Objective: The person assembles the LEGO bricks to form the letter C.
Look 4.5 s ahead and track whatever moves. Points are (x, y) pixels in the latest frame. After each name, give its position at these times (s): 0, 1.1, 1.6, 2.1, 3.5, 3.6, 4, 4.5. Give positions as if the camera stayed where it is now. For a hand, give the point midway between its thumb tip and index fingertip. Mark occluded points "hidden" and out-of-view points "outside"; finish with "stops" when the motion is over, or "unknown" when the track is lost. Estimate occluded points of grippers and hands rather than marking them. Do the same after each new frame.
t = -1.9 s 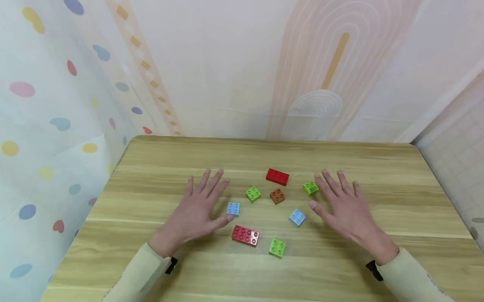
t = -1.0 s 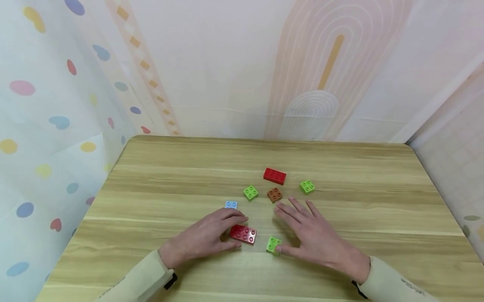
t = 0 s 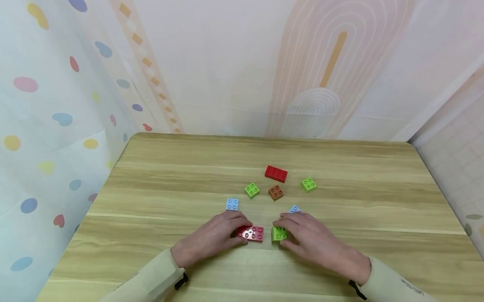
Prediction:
red 2x4 brick: (251, 233) (258, 235) (257, 235) (262, 237) stops
light blue 2x2 brick: (232, 204) (232, 204) (232, 204) hidden (234, 211) (235, 213) (238, 219) (242, 225)
left hand: (239, 233) (248, 236) (247, 237) (230, 216) (225, 211) (226, 212) (229, 218) (233, 225)

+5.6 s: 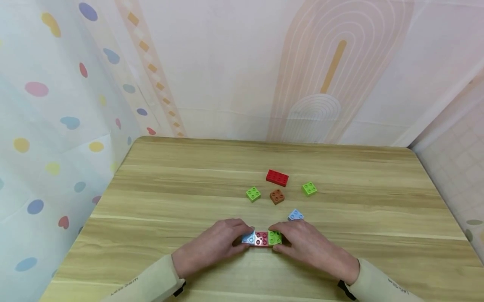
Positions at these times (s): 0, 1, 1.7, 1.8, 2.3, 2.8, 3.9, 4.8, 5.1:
light blue 2x2 brick: (296, 216) (296, 216) (296, 216) (296, 215) (290, 217) (282, 219) (260, 228) (256, 233) (256, 234)
right hand: (260, 238) (277, 217) (283, 215) (283, 213) (278, 215) (270, 218) (248, 228) (245, 234) (244, 236)

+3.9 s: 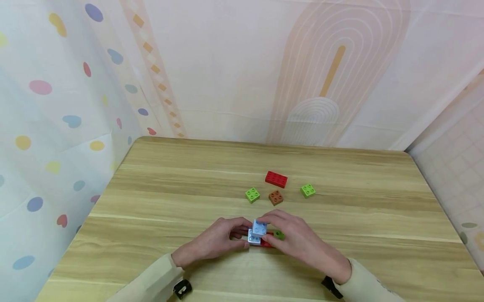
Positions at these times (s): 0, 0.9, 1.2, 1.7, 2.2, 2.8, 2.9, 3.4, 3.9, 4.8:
right hand: (248, 228) (244, 234) (243, 236) (244, 237) (243, 236) (244, 236) (244, 236) (244, 238) (252, 225) (293, 191)

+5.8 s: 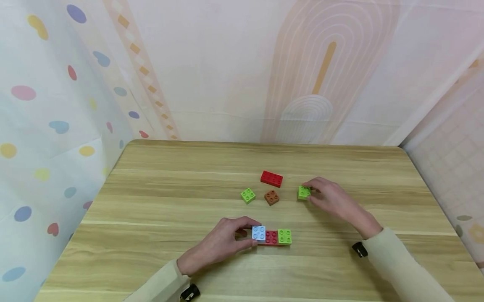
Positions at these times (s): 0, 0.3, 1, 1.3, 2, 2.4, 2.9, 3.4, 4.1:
lime green 2x2 brick: (304, 193) (302, 196) (295, 202) (289, 206) (275, 217) (266, 224) (260, 229) stops
right hand: (294, 191) (292, 195) (283, 202) (279, 206) (263, 218) (254, 224) (250, 229) (247, 232) (250, 227)

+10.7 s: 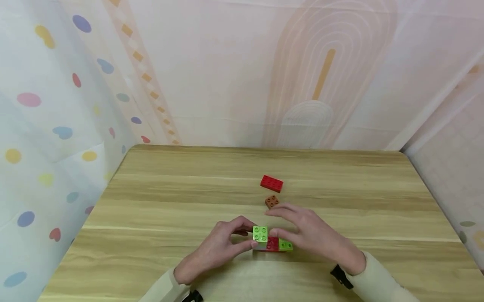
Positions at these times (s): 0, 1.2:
right hand: (256, 223) (259, 203)

